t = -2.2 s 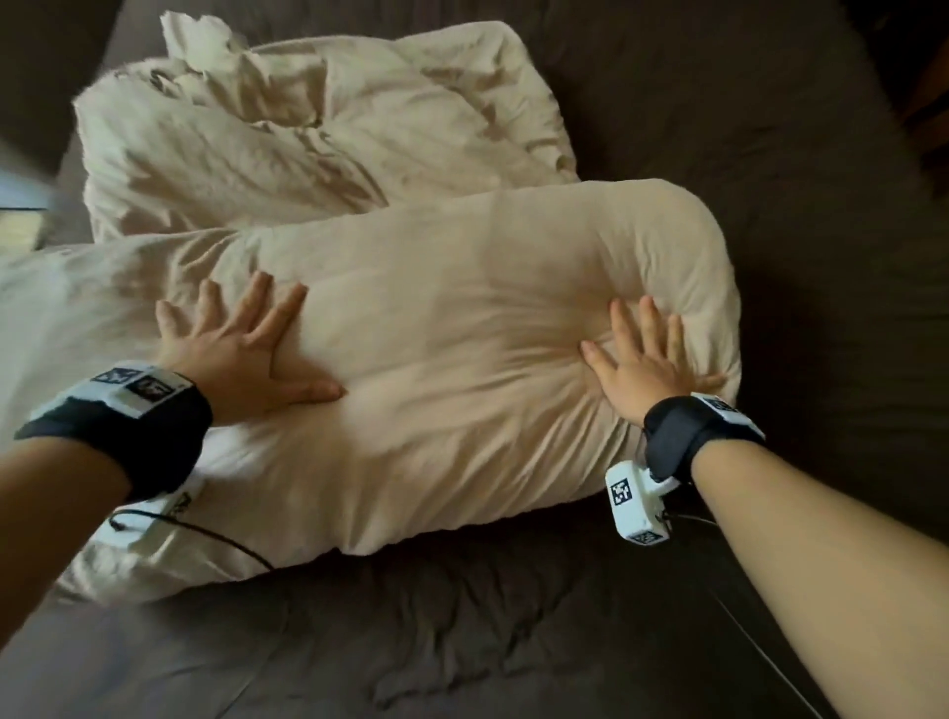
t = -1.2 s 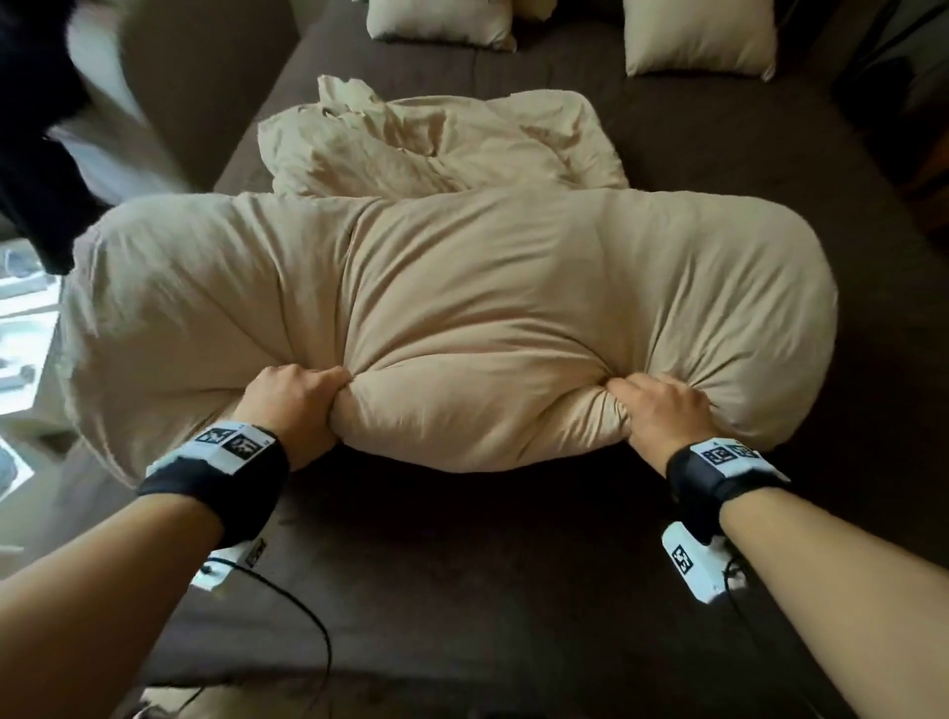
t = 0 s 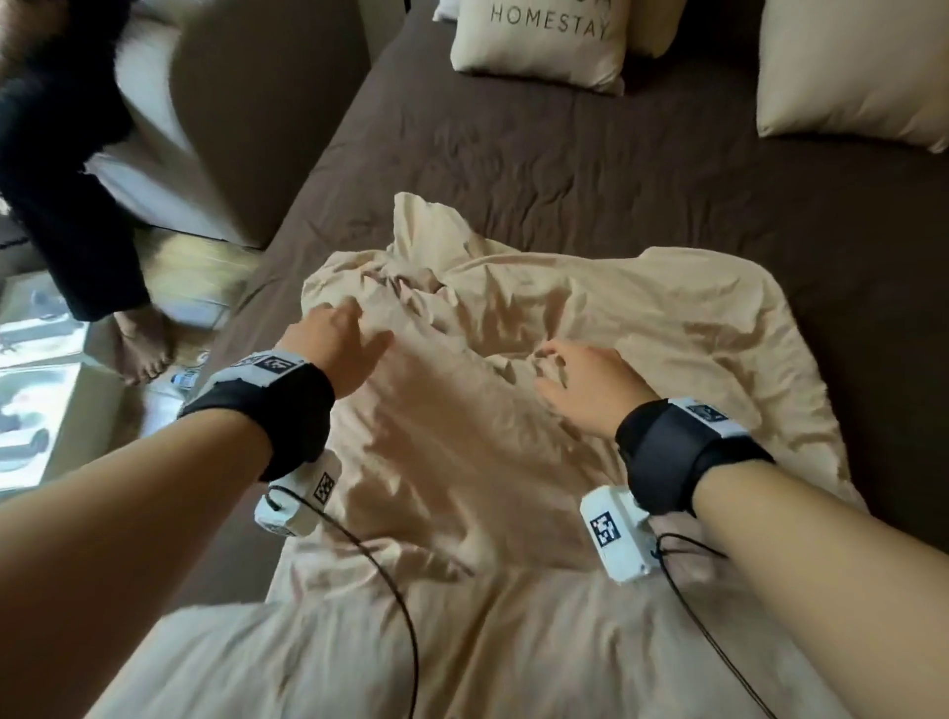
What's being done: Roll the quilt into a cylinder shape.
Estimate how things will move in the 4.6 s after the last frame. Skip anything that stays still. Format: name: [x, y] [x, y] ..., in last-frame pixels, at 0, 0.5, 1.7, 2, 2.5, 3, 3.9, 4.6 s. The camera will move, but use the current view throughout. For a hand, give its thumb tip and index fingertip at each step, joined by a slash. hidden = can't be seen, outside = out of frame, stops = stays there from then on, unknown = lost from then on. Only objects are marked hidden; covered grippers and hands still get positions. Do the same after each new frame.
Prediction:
beige quilt: [482, 578] [493, 509] [489, 450] [478, 433] [482, 448] [496, 461] [556, 436] [552, 426]
left hand: [388, 327]/[344, 310] [391, 296]/[378, 292] [389, 309]/[385, 295] [356, 249]/[375, 267] [352, 283]/[340, 300] [338, 313]/[339, 265] [527, 361]/[501, 283] [535, 354]/[507, 276]
right hand: [535, 365]/[540, 347] [512, 311]/[518, 292] [409, 213]/[424, 188] [462, 234]/[460, 226] [490, 220]/[484, 215] [386, 270]/[406, 237] [712, 276]/[723, 279] [674, 322]/[714, 300]

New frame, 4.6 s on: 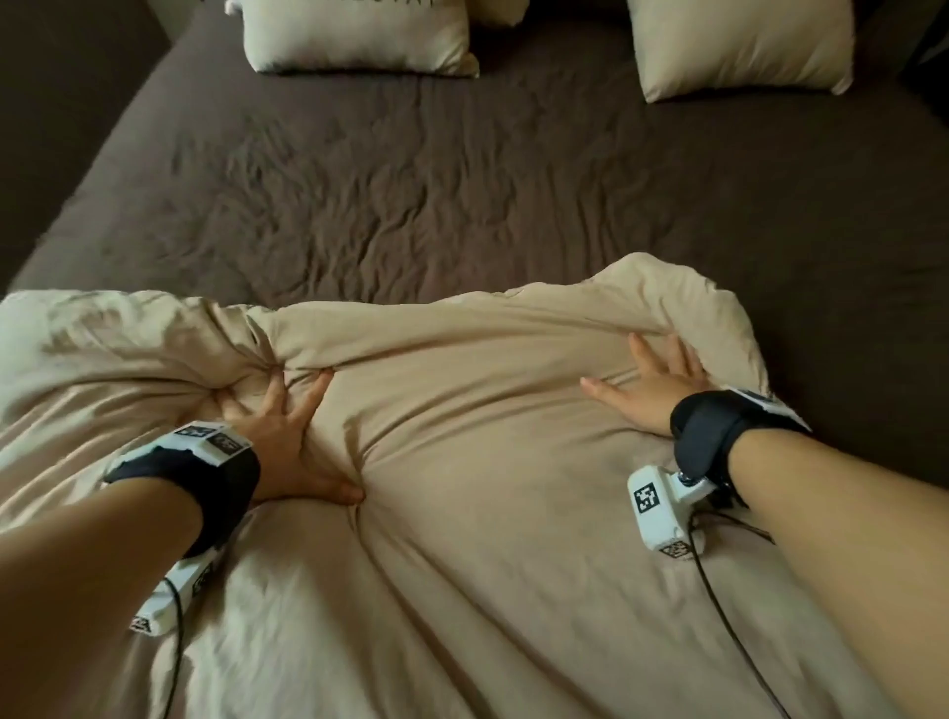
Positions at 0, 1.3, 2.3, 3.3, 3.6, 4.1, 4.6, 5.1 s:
beige quilt: [460, 534] [542, 490] outside outside hidden hidden outside outside
left hand: [372, 491]/[328, 360] [589, 408]/[542, 316] outside/[158, 517] outside unknown
right hand: [579, 383]/[629, 333] [584, 372]/[606, 321] [463, 598]/[487, 477] outside unknown

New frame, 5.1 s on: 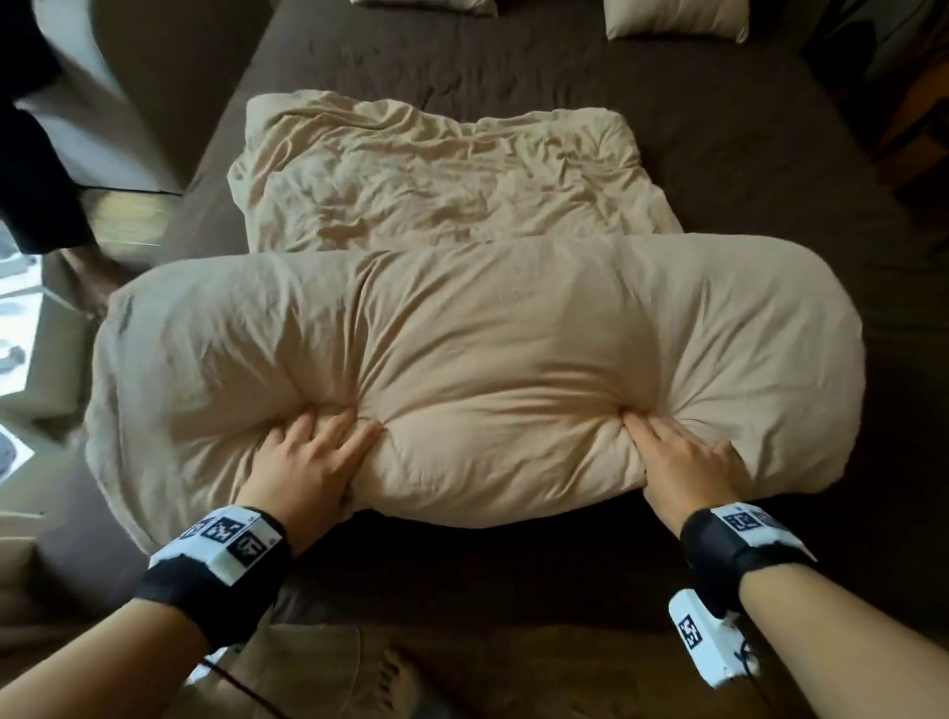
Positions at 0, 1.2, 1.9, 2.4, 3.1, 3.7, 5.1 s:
beige quilt: [474, 356] [462, 319] [478, 360] [509, 283] [446, 125] [451, 106] [460, 96]
left hand: [341, 543]/[367, 442] [446, 231]/[434, 190] [473, 351]/[466, 275] [497, 252]/[507, 248] [339, 154]/[389, 53] [335, 30]/[336, 15] [362, 20]/[328, 9]
right hand: [656, 473]/[629, 427] [458, 270]/[479, 242] [510, 490]/[527, 506] [534, 267]/[553, 266] [530, 106]/[530, 157] [402, 102]/[437, 67] [508, 39]/[522, 21]

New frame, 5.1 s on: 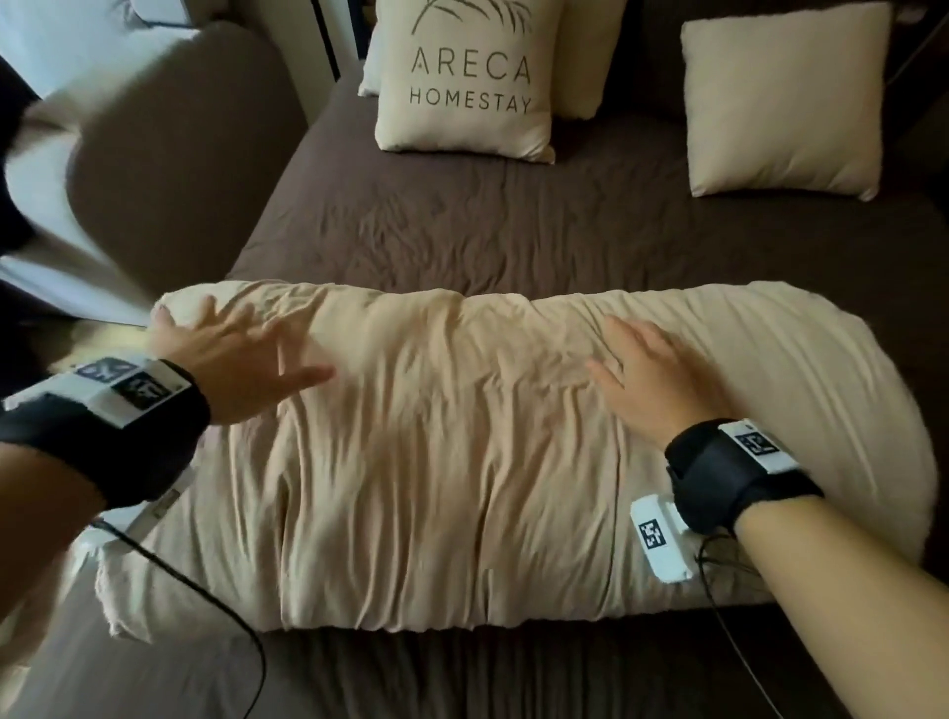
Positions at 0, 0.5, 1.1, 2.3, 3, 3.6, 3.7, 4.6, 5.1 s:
beige quilt: [504, 452] [513, 453] [497, 505] outside hidden outside outside outside outside
left hand: [354, 362]/[314, 299] [400, 346]/[339, 315] [309, 552]/[277, 446] outside unknown
right hand: [586, 356]/[607, 310] [622, 362]/[661, 335] [571, 451]/[596, 411] outside outside outside outside outside outside

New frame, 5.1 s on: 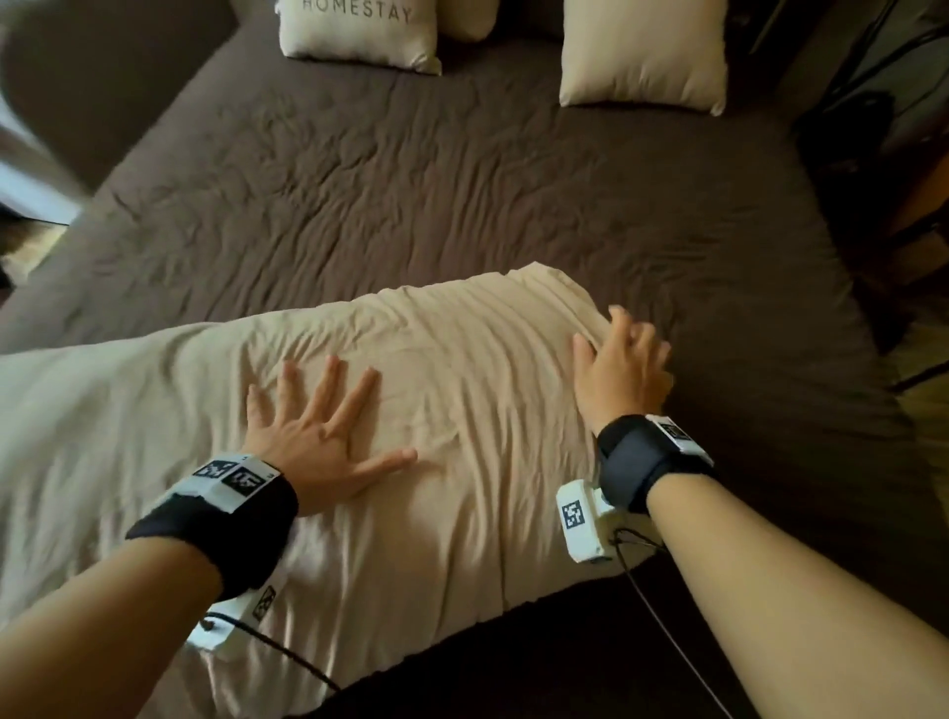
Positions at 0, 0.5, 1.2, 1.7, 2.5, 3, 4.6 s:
beige quilt: [341, 482] [309, 479] [371, 441] [288, 494] [166, 561] [135, 555] [161, 530]
left hand: [415, 450]/[371, 362] [300, 403]/[257, 345] [363, 348]/[363, 340] [286, 574]/[274, 445] outside/[52, 605] outside outside
right hand: [569, 335]/[603, 316] [554, 310]/[583, 321] [546, 295]/[564, 313] [599, 428]/[658, 411] [391, 590]/[437, 550] outside [421, 675]/[413, 675]

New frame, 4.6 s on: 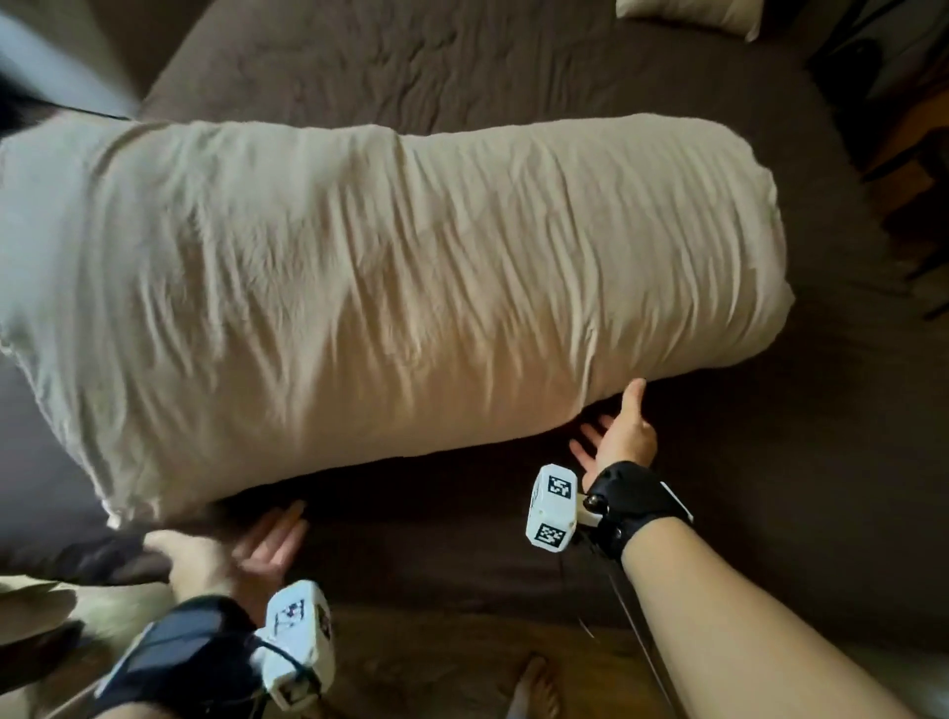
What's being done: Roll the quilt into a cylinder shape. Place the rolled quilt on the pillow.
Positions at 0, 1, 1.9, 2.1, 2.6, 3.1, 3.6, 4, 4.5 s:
beige quilt: [385, 297] [446, 286] [439, 292] [430, 292] [423, 301] [424, 295] [440, 305] [436, 316] [396, 332]
left hand: [280, 543]/[316, 535] [586, 269]/[507, 192] [531, 384]/[493, 336] [507, 390]/[487, 348] [367, 269]/[269, 223] [402, 255]/[337, 207] [320, 187]/[294, 167] [330, 194]/[306, 182] [326, 223]/[307, 208]
right hand: [633, 383]/[606, 405] [743, 245]/[773, 256] [630, 294]/[643, 252] [546, 340]/[539, 284] [507, 255]/[516, 224] [536, 266]/[525, 231] [586, 213]/[631, 177] [464, 154]/[448, 136] [400, 198]/[406, 154]

